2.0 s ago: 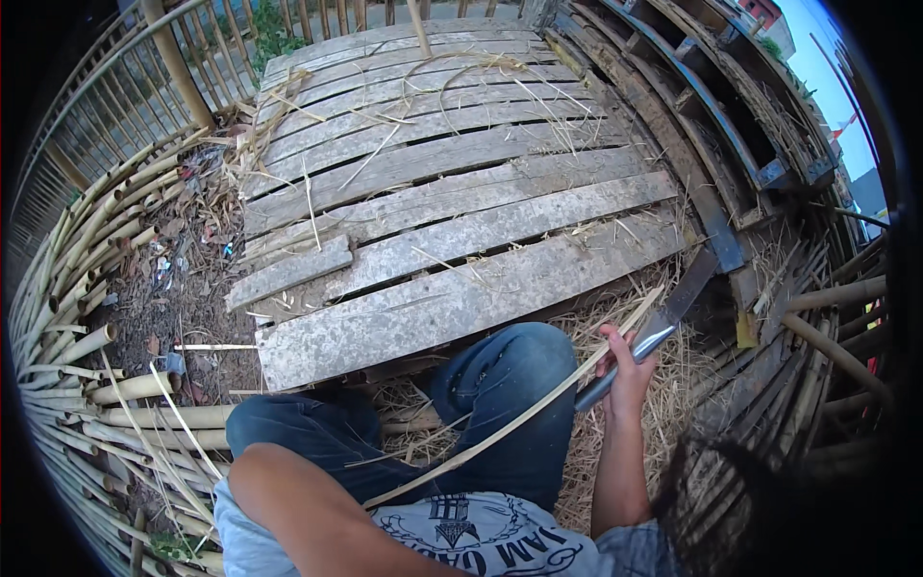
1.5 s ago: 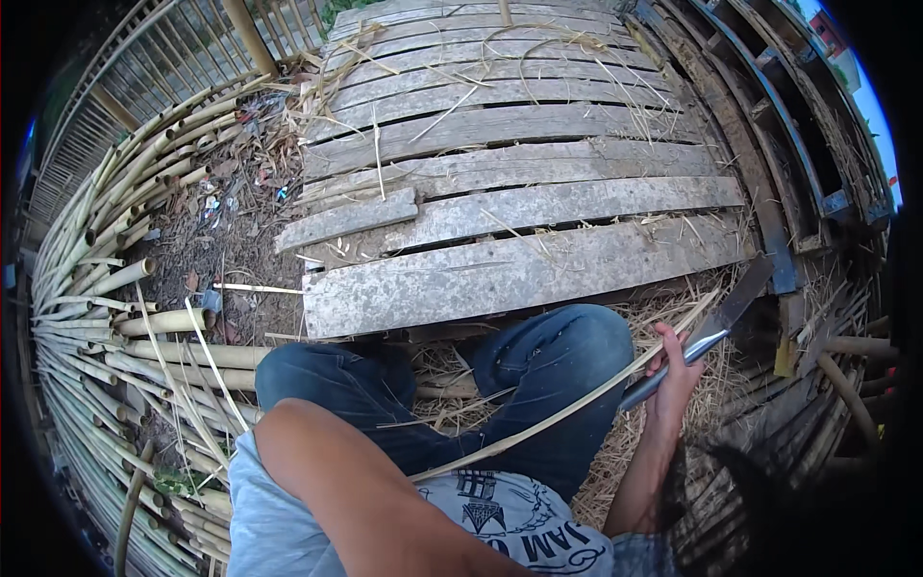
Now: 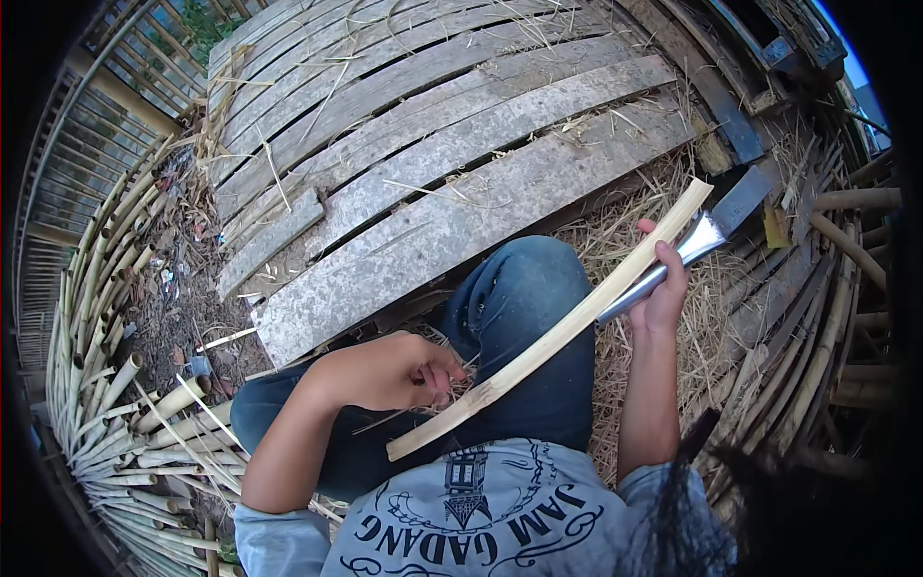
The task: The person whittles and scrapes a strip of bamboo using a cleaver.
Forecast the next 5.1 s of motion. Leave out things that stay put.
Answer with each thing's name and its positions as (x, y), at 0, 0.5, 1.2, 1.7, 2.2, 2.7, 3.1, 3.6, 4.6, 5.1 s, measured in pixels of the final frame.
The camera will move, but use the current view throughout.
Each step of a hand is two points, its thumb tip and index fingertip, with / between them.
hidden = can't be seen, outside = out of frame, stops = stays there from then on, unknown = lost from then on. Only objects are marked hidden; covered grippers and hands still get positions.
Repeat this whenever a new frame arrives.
pale flat bamboo strip: (565, 330) (561, 336) (561, 324) (544, 311) (541, 310) (539, 311) (536, 319) (542, 314) (527, 327) (539, 318)
metal-handled cleaver: (707, 232) (703, 234) (709, 240) (581, 311) (572, 318) (582, 309) (671, 232) (609, 292) (643, 273) (651, 267)
left hand: (451, 405)/(459, 383) (432, 396)/(436, 390) (544, 386)/(502, 376) (527, 351)/(498, 352) (510, 354)/(490, 337) (502, 359)/(485, 347) (498, 368)/(481, 356) (509, 361)/(488, 354) (503, 366)/(483, 353) (502, 361)/(485, 350)
right hand: (659, 241)/(649, 220) (661, 243)/(644, 222) (659, 244)/(652, 228) (589, 330)/(605, 328) (599, 336)/(608, 332) (610, 323)/(620, 316) (670, 267)/(674, 264) (629, 307)/(637, 300) (664, 289)/(673, 277) (665, 296)/(677, 291)

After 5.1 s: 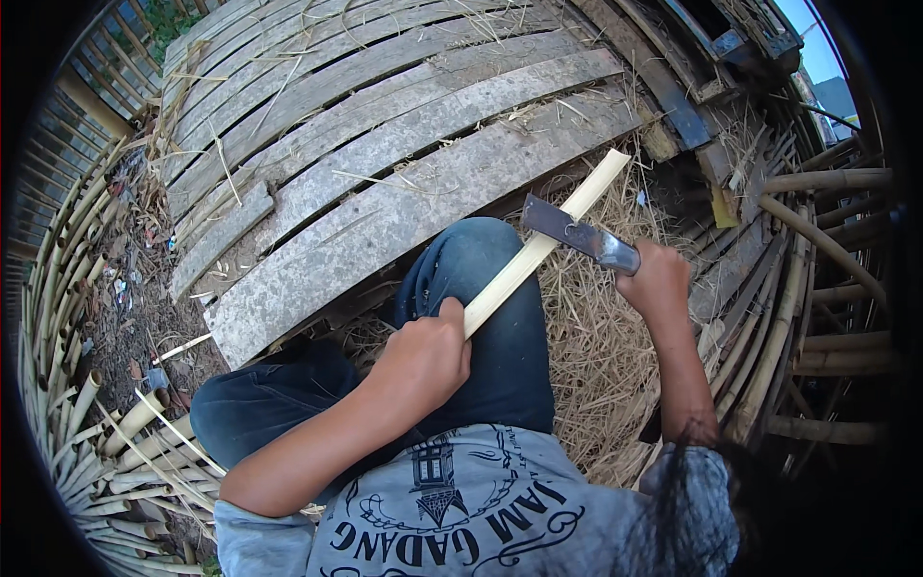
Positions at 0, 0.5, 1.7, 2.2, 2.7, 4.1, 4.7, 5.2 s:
pale flat bamboo strip: (492, 296) (491, 296) (495, 293) (503, 283) (502, 286) (508, 296) (507, 295) (517, 299)
metal-handled cleaver: (600, 244) (557, 292) (626, 234) (648, 250) (533, 310) (572, 301) (535, 304) (566, 295)
right hand: (616, 271)/(628, 266) (603, 283)/(611, 274) (658, 222)/(667, 224) (609, 268)/(622, 282) (545, 338)/(584, 323) (571, 332)/(606, 310) (538, 342)/(559, 333) (564, 320)/(615, 300)

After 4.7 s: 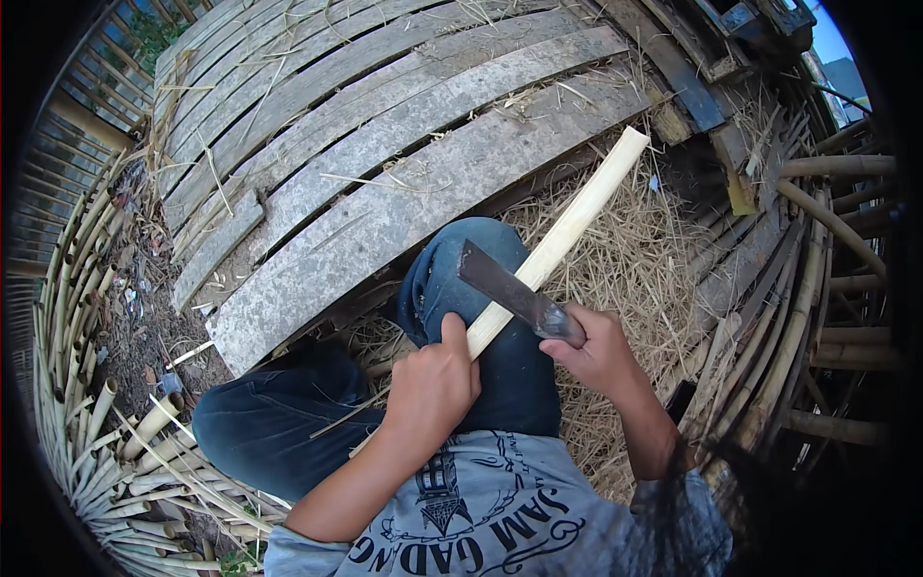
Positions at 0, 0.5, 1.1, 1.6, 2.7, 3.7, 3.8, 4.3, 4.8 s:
pale flat bamboo strip: (508, 300) (518, 304) (523, 312) (498, 243) (511, 279) (532, 278) (503, 268) (498, 276) (495, 272)
metal-handled cleaver: (538, 310) (573, 298) (589, 298) (512, 292) (662, 224) (630, 259) (756, 232) (556, 282) (547, 272)
left hand: (467, 358)/(451, 342) (467, 361)/(451, 348) (474, 365)/(459, 349) (461, 323)/(429, 323) (472, 354)/(450, 357) (487, 369)/(472, 357) (473, 355)/(457, 362) (473, 336)/(436, 337) unknown
right hand: (539, 353)/(565, 340) (571, 327)/(626, 304) (592, 323)/(652, 297) (514, 326)/(554, 318) (638, 247)/(653, 245) (643, 285)/(691, 265) (728, 246)/(729, 256) (565, 316)/(601, 295) (550, 297)/(604, 276)

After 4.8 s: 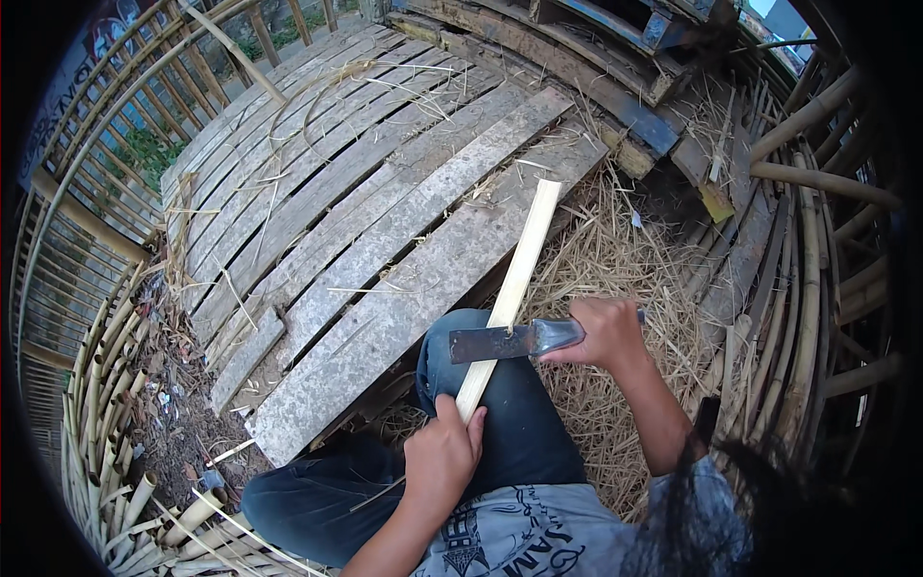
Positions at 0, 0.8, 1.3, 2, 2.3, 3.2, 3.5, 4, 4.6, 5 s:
pale flat bamboo strip: (487, 350) (483, 345) (475, 355) (474, 363) (477, 372) (475, 377) (477, 390) (469, 388) (468, 378) (477, 368)
metal-handled cleaver: (534, 339) (512, 344) (504, 346) (510, 352) (509, 360) (513, 365) (509, 376) (506, 387) (536, 360) (534, 344)
right hand: (540, 361)/(586, 329) (512, 372)/(554, 360) (499, 366)/(543, 348) (505, 386)/(541, 365) (502, 384)/(538, 361) (506, 389)/(545, 366) (502, 394)/(545, 371) (513, 413)/(550, 385) (541, 386)/(577, 357) (539, 373)/(575, 347)

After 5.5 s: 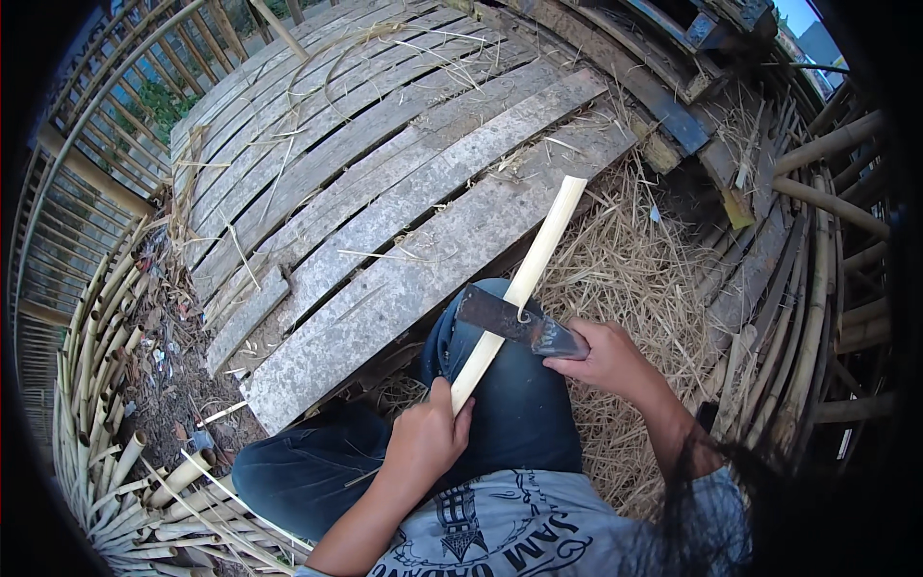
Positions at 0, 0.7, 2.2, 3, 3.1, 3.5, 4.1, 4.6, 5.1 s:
pale flat bamboo strip: (486, 349) (467, 353) (492, 334) (489, 335) (486, 337) (486, 343) (486, 355) (497, 349) (502, 355)
metal-handled cleaver: (537, 332) (518, 338) (541, 305) (529, 315) (526, 316) (528, 323) (544, 311) (539, 323) (540, 325)
left hand: (470, 404)/(444, 401) (446, 413)/(418, 409) (480, 395)/(454, 379) (468, 406)/(447, 398) (466, 410)/(445, 402) (465, 418)/(445, 408) (471, 438)/(446, 421) (475, 416)/(455, 406) (488, 426)/(464, 413)
right hand: (549, 370)/(571, 349) (546, 362)/(554, 355) (560, 321)/(560, 318) (558, 324)/(559, 323) (557, 324)/(559, 324) (558, 328)/(559, 322) (564, 323)/(567, 322) (564, 334)/(566, 334) (566, 331)/(569, 328)

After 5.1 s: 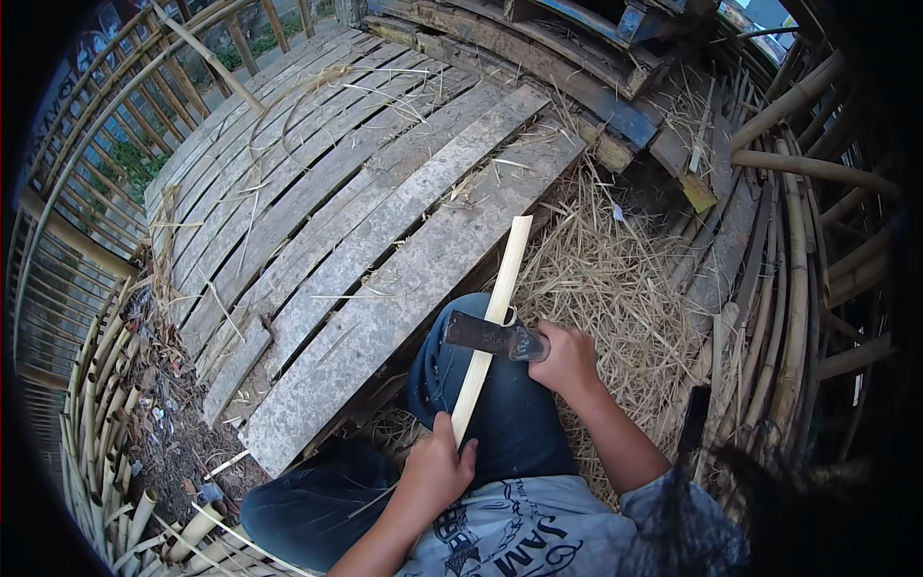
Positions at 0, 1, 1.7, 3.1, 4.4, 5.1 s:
pale flat bamboo strip: (476, 375) (475, 389) (467, 386) (488, 373) (458, 380) (471, 379)
metal-handled cleaver: (511, 342) (532, 368) (523, 360) (546, 322) (509, 359) (533, 318)
left hand: (473, 443)/(448, 434) (466, 454)/(443, 440) (447, 446)/(434, 434) (458, 440)/(445, 430) (447, 442)/(432, 428) (452, 448)/(439, 433)
right hand: (537, 343)/(539, 340) (541, 356)/(542, 354) (553, 353)/(558, 348) (566, 341)/(569, 331) (549, 353)/(547, 344) (566, 337)/(565, 327)

